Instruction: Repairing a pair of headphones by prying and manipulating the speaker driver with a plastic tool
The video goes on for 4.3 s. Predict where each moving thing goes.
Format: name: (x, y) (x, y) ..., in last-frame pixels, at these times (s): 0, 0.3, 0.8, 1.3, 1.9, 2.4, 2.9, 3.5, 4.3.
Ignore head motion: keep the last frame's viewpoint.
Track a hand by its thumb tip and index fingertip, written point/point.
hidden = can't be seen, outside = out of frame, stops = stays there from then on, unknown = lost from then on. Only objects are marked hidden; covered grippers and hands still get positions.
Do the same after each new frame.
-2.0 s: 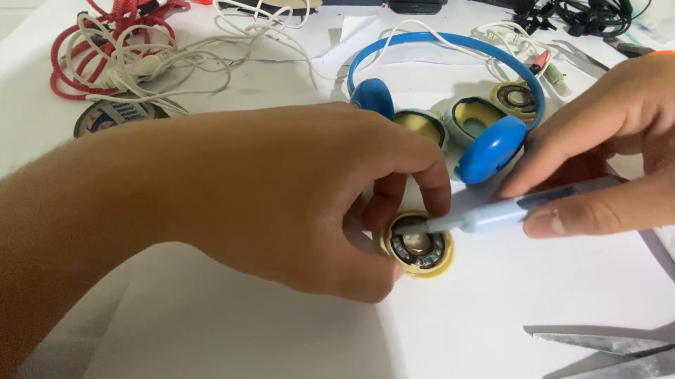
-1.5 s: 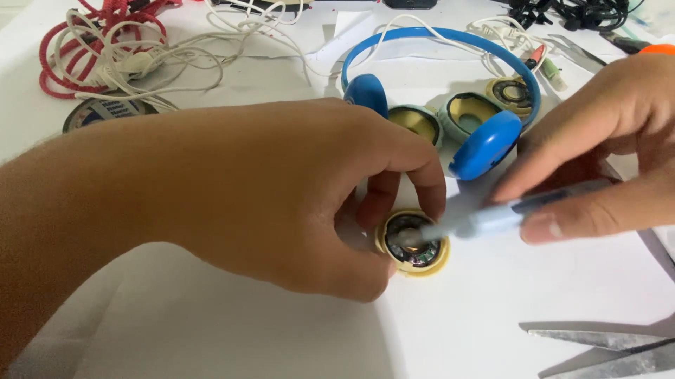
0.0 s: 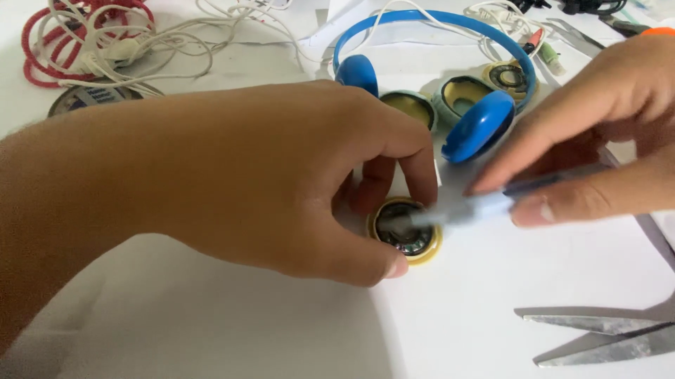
round cream speaker driver: (405, 231) (405, 234) (405, 230) (409, 230) (406, 227) (406, 226) (415, 243) (439, 225) (428, 214)
light blue plastic tool: (496, 200) (485, 194) (477, 200) (490, 192) (499, 209) (492, 193) (515, 223) (546, 156) (523, 192)
left hand: (400, 270)/(412, 221) (397, 273)/(411, 220) (399, 275)/(416, 228) (398, 277)/(414, 231) (394, 276)/(411, 230) (395, 278)/(414, 235) (411, 290)/(426, 234) (441, 230)/(423, 234) (410, 184)/(459, 202)
right hand: (460, 182)/(440, 170) (462, 183)/(442, 171) (467, 191)/(448, 180) (458, 191)/(439, 181) (453, 194)/(433, 184) (536, 250)/(487, 226) (545, 235)/(491, 212) (555, 179)/(510, 156) (532, 207)/(490, 198)

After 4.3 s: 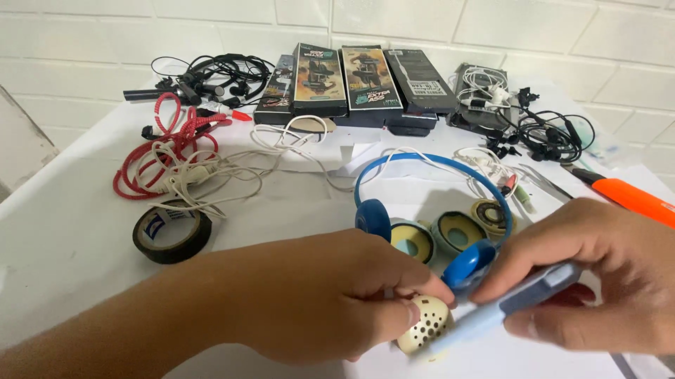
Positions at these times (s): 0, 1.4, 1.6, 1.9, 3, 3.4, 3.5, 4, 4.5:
light blue plastic tool: (500, 310) (494, 301) (501, 314) (501, 298) (505, 304) (505, 301) (511, 319) (512, 311) (506, 299)
left hand: (410, 303)/(450, 314) (411, 305)/(445, 328) (408, 303)/(452, 327) (413, 304)/(446, 328) (416, 304)/(447, 332) (410, 302)/(443, 335) (412, 301)/(450, 331) (414, 299)/(452, 332) (416, 303)/(447, 334)
right hand: (508, 323)/(474, 312) (512, 323)/(474, 306) (517, 328)/(473, 306) (524, 324)/(482, 301) stops

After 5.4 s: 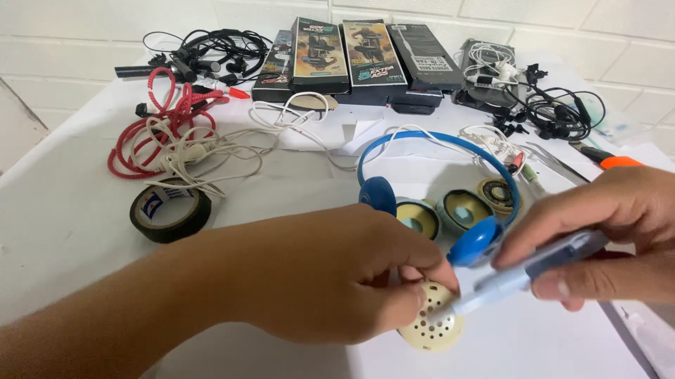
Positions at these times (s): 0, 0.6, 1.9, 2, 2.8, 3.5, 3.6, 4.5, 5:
round cream speaker driver: (431, 316) (430, 346) (431, 348) (433, 348) (433, 348) (433, 348) (434, 346) (435, 351) (430, 343)
light blue plastic tool: (519, 277) (512, 302) (495, 306) (498, 309) (499, 313) (500, 316) (497, 319) (490, 314) (483, 309)
left hand: (412, 291)/(452, 318) outside/(442, 347) outside/(445, 334) outside/(450, 333) unknown
right hand: (538, 300)/(497, 276) (533, 313)/(495, 299) (518, 326)/(482, 313) (519, 320)/(480, 307) unknown

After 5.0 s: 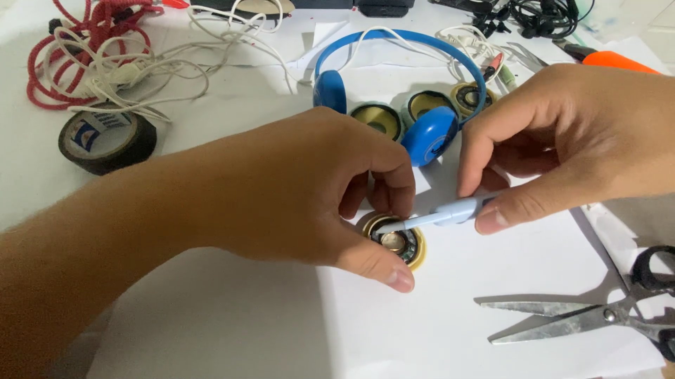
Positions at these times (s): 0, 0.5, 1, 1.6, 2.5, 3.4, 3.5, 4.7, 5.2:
light blue plastic tool: (451, 214) (461, 219) (447, 221) (450, 209) (464, 200) (460, 199) (474, 190) (469, 193) (462, 202)
left hand: (403, 290)/(392, 231) (402, 280)/(408, 225) (404, 281)/(406, 228) (400, 275)/(402, 229) (402, 278)/(400, 230) (402, 274)/(403, 223) stops
right hand: (486, 233)/(467, 217) (492, 232)/(475, 218) (488, 229)/(461, 216) (490, 216)/(449, 199) (483, 216)/(449, 204) (480, 212)/(452, 201) (484, 210)/(460, 199) (475, 208)/(466, 207) (472, 208)/(462, 207)

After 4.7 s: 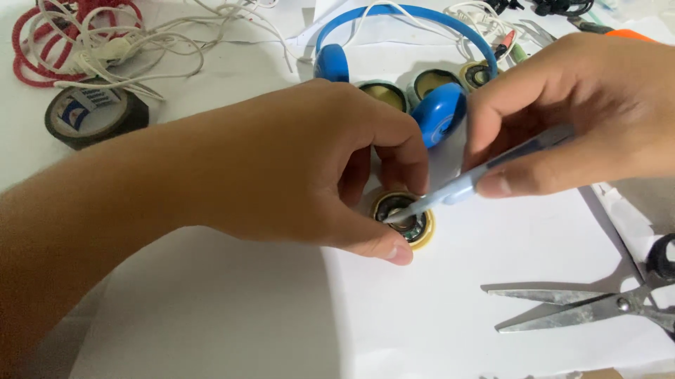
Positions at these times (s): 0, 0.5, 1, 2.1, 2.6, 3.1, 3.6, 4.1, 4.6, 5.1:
light blue plastic tool: (477, 177) (470, 186) (485, 173) (480, 179) (478, 183) (490, 172) (472, 191) (469, 187) (480, 173) (466, 187)
right hand: (483, 192)/(473, 191) (480, 192)/(470, 191) (488, 191)/(476, 191) (486, 193)/(475, 190) (488, 205)/(469, 185) (481, 201)/(467, 196) (465, 189)/(454, 189) (483, 200)/(471, 197) (482, 196)/(464, 192) (479, 198)/(464, 196)

